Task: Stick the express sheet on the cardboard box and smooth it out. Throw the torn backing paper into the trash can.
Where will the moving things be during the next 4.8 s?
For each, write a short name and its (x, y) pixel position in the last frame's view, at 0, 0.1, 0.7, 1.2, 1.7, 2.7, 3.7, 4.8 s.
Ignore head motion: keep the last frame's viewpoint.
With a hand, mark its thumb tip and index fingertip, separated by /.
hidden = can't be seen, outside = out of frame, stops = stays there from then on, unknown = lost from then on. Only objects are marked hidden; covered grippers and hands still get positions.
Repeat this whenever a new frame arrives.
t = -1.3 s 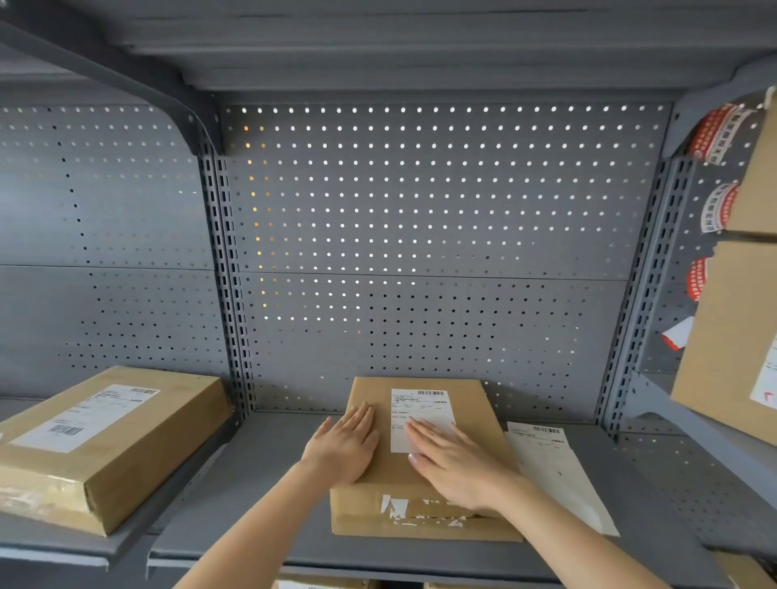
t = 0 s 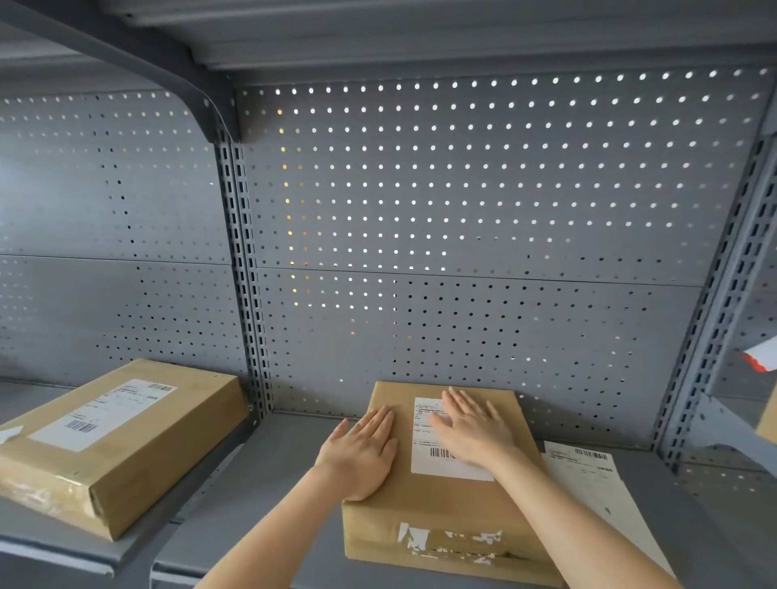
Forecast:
white backing paper: (613, 512) (613, 512) (613, 512) (613, 512) (609, 532) (548, 418) (118, 552) outside
left hand: (394, 436)/(392, 407) (393, 436)/(392, 406) (396, 431)/(397, 405) (525, 443)/(527, 409) (574, 460)/(570, 425) (498, 408)/(486, 355) (85, 531)/(91, 520) outside
right hand: (432, 411)/(444, 386) (442, 414)/(456, 388) (485, 444)/(499, 414) (599, 473)/(609, 442) (608, 532)/(628, 533) (576, 414)/(575, 412) (160, 508)/(166, 499) outside

